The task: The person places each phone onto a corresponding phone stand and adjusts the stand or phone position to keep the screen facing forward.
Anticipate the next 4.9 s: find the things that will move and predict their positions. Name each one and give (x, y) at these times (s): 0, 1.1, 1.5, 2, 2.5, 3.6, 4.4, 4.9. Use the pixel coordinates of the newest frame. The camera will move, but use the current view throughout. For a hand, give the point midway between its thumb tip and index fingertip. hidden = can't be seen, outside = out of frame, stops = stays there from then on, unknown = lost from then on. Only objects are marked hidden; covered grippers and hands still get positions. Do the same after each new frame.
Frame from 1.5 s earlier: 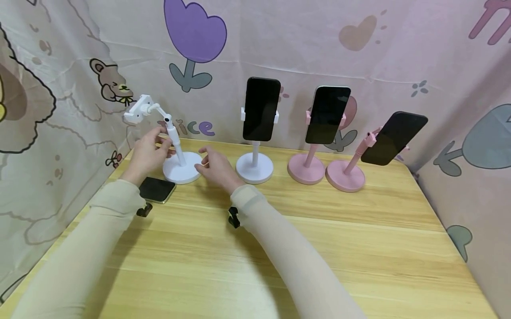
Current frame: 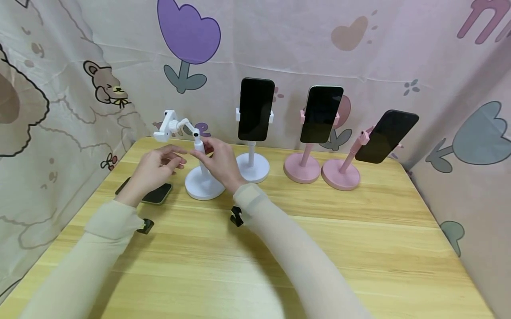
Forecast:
white phone stand: (201, 155) (221, 170) (233, 178) (247, 181) (260, 182) (278, 185) stops
left hand: (177, 156) (171, 159) (175, 159) (181, 162) (183, 163) (186, 164) (188, 166) (182, 164)
right hand: (186, 147) (210, 162) (226, 166) (241, 168) (254, 171) (276, 174) (276, 174) (274, 202)

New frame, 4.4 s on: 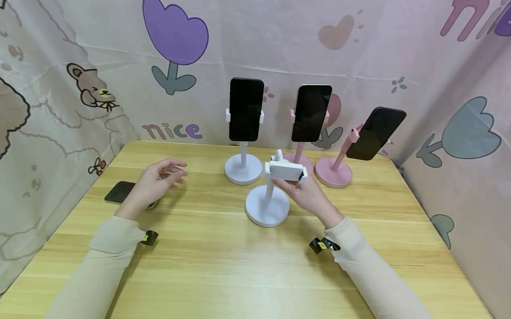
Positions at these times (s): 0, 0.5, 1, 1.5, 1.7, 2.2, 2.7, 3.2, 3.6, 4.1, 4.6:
black-screen phone with pale green edges: (127, 193) (127, 193) (127, 193) (127, 193) (127, 193) (127, 193) (127, 193) (137, 195) (141, 196) (153, 199) (163, 203)
left hand: (178, 169) (173, 167) (159, 168) (139, 170) (130, 171) (116, 176) (106, 180) (113, 180) (115, 183) (125, 189) (135, 194)
right hand: (269, 174) (267, 203) (253, 219) (223, 217) (211, 215) (181, 213) (169, 207) (164, 210) (163, 212) (165, 213) (176, 217)

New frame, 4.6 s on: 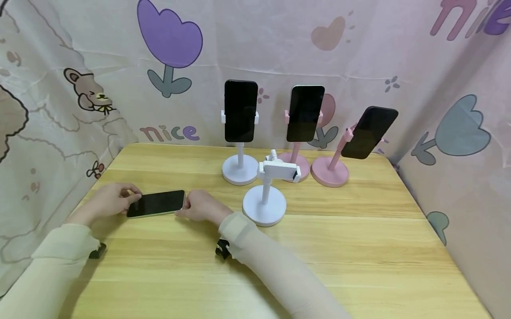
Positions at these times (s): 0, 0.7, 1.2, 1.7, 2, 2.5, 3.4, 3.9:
black-screen phone with pale green edges: (156, 203) (165, 209) (171, 216) (185, 217) (194, 218) (203, 217) (199, 217) (207, 216)
left hand: (133, 196) (148, 202) (161, 205) (166, 209) (173, 215) (176, 218) (165, 200) (166, 195)
right hand: (174, 218) (185, 209) (185, 207) (189, 206) (191, 206) (189, 211) (181, 216) (189, 209)

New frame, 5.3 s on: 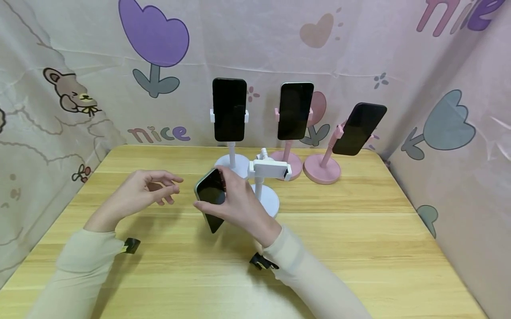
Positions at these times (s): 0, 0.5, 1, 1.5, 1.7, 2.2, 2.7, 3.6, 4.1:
black-screen phone with pale green edges: (212, 198) (209, 198) (202, 204) (213, 196) (216, 195) (237, 182) (264, 169) (297, 154) (314, 149)
left hand: (173, 187) (175, 187) (181, 190) (191, 191) (197, 193) (213, 187) (229, 183) (244, 177) (254, 174)
right hand: (195, 192) (192, 192) (185, 196) (198, 187) (204, 186) (230, 171) (260, 153) (303, 139) (326, 133)

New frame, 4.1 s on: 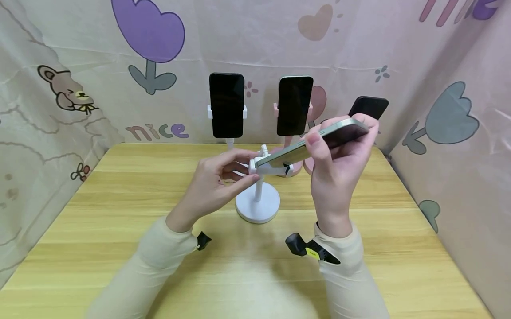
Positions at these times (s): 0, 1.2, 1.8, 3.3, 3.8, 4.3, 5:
black-screen phone with pale green edges: (313, 144) (302, 146) (294, 144) (276, 159) (275, 159) stops
left hand: (253, 170) (253, 169) (249, 168) (251, 169) (252, 170) (249, 167) (240, 156)
right hand: (325, 127) (299, 131) (286, 129) (265, 148) (288, 140) (262, 175) (263, 169)

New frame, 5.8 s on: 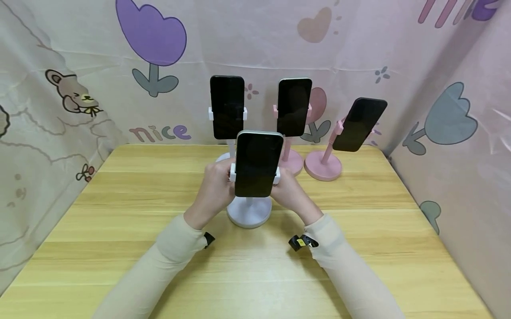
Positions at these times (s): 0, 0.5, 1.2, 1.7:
white phone stand: (250, 200) (224, 194) (184, 169) (168, 156)
black-screen phone with pale green edges: (258, 164) (217, 159) (165, 132) (144, 119)
left hand: (242, 173) (204, 172) (151, 152) (136, 139)
right hand: (252, 180) (248, 181) (267, 180) (286, 178)

